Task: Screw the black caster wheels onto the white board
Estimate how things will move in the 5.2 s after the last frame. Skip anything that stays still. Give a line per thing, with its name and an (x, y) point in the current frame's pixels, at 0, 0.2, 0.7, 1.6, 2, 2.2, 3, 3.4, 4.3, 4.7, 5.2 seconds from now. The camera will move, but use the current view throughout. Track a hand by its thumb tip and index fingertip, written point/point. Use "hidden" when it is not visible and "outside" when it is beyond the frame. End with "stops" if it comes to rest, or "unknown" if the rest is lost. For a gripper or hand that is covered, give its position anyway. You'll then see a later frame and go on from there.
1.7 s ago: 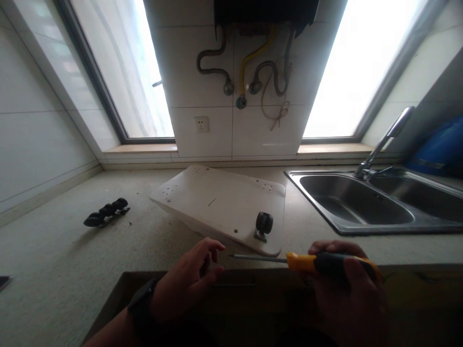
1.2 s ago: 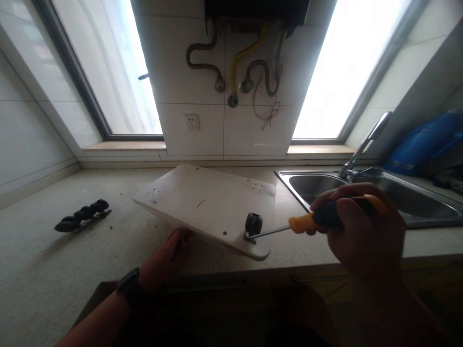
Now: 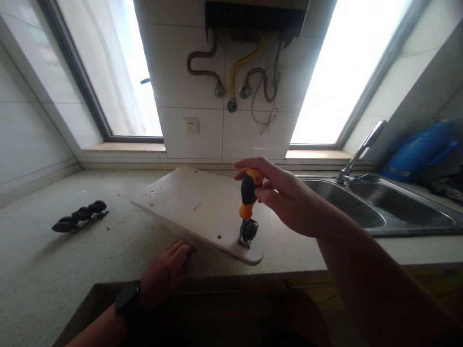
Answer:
left hand: (189, 258)/(195, 254) (202, 255)/(211, 249) (253, 220)/(245, 218) (251, 223)/(247, 222) (253, 229)/(246, 224) (250, 227)/(247, 226) (247, 228)/(244, 229) (250, 228)/(244, 226) (247, 225)/(245, 225) (253, 224)/(247, 225) (254, 224)/(246, 225)
right hand: (255, 188)/(236, 169) (247, 189)/(235, 166) (249, 182)/(238, 163) (247, 180)/(238, 165) (236, 186)/(257, 174) (249, 180)/(235, 167) (254, 186)/(232, 166) (237, 183)/(256, 172) (247, 186)/(237, 169) (240, 179)/(249, 171) (237, 190)/(255, 178)

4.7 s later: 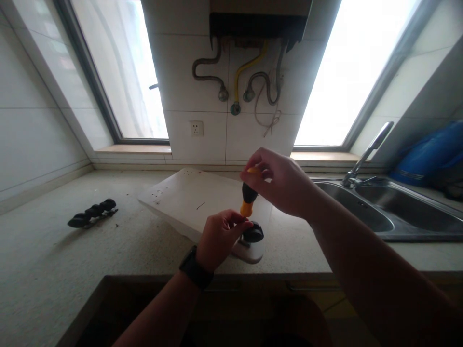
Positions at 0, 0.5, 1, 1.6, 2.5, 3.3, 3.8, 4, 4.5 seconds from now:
left hand: (252, 223)/(247, 225) (253, 224)/(245, 224) (253, 222)/(247, 225) (253, 224)/(244, 221) (220, 251)/(219, 217) stops
right hand: (239, 180)/(247, 172) (235, 190)/(253, 179) (240, 190)/(238, 180) (247, 196)/(232, 171) (244, 200)/(236, 186) (244, 202)/(230, 181) (230, 195)/(248, 181) (242, 196)/(232, 175) (231, 195)/(255, 184)

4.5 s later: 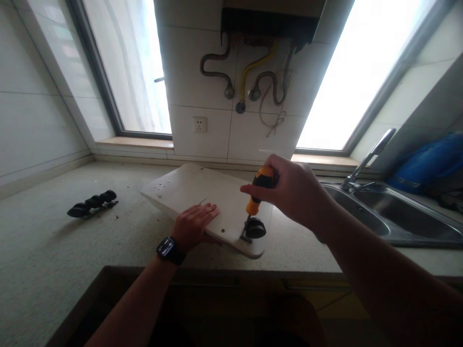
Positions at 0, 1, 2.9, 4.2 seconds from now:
yellow and black screwdriver: (254, 201) (251, 199) (257, 207) (266, 223)
right hand: (239, 189)/(263, 180) (240, 185)/(255, 176) (265, 203)/(262, 192) (272, 225)/(273, 217)

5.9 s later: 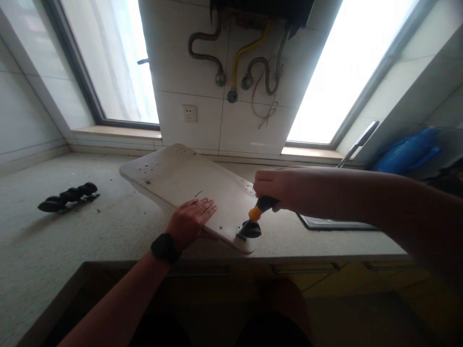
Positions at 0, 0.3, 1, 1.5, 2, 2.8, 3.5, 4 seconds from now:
yellow and black screwdriver: (258, 210) (261, 210) (264, 213) (262, 214) (261, 215) (273, 192) (277, 198) (269, 194)
black caster wheel: (251, 229) (251, 229) (251, 229) (251, 229) (251, 229) (251, 229) (251, 229) (251, 216)
right hand: (274, 205)/(262, 204) (270, 213)/(275, 208) (284, 211)/(269, 205) (273, 211)/(279, 213) (261, 210)/(280, 207) (273, 190)/(289, 191) (285, 203)/(272, 210) (274, 197)/(264, 200)

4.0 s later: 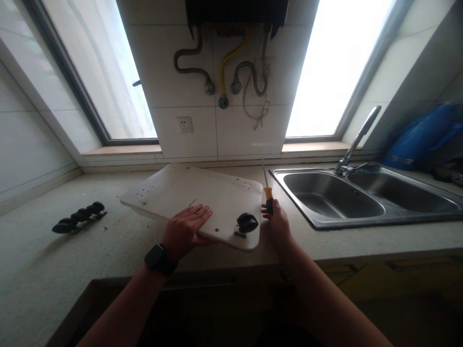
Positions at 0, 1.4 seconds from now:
left hand: (216, 242)/(214, 212) (230, 228)/(231, 203)

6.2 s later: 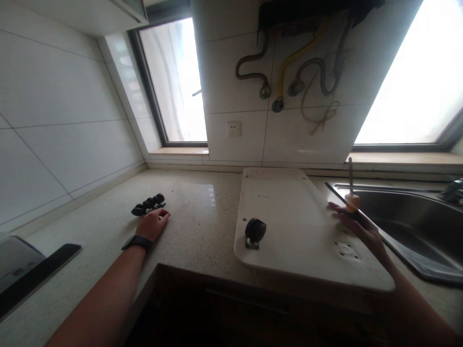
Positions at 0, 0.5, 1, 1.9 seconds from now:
yellow and black screwdriver: hidden hidden (406, 307) (337, 319)
small screw: hidden (221, 221) (239, 257) (245, 267)
left hand: (170, 214)/(169, 216) (221, 223)/(222, 222) (235, 255)/(229, 246) (241, 268)/(242, 267)

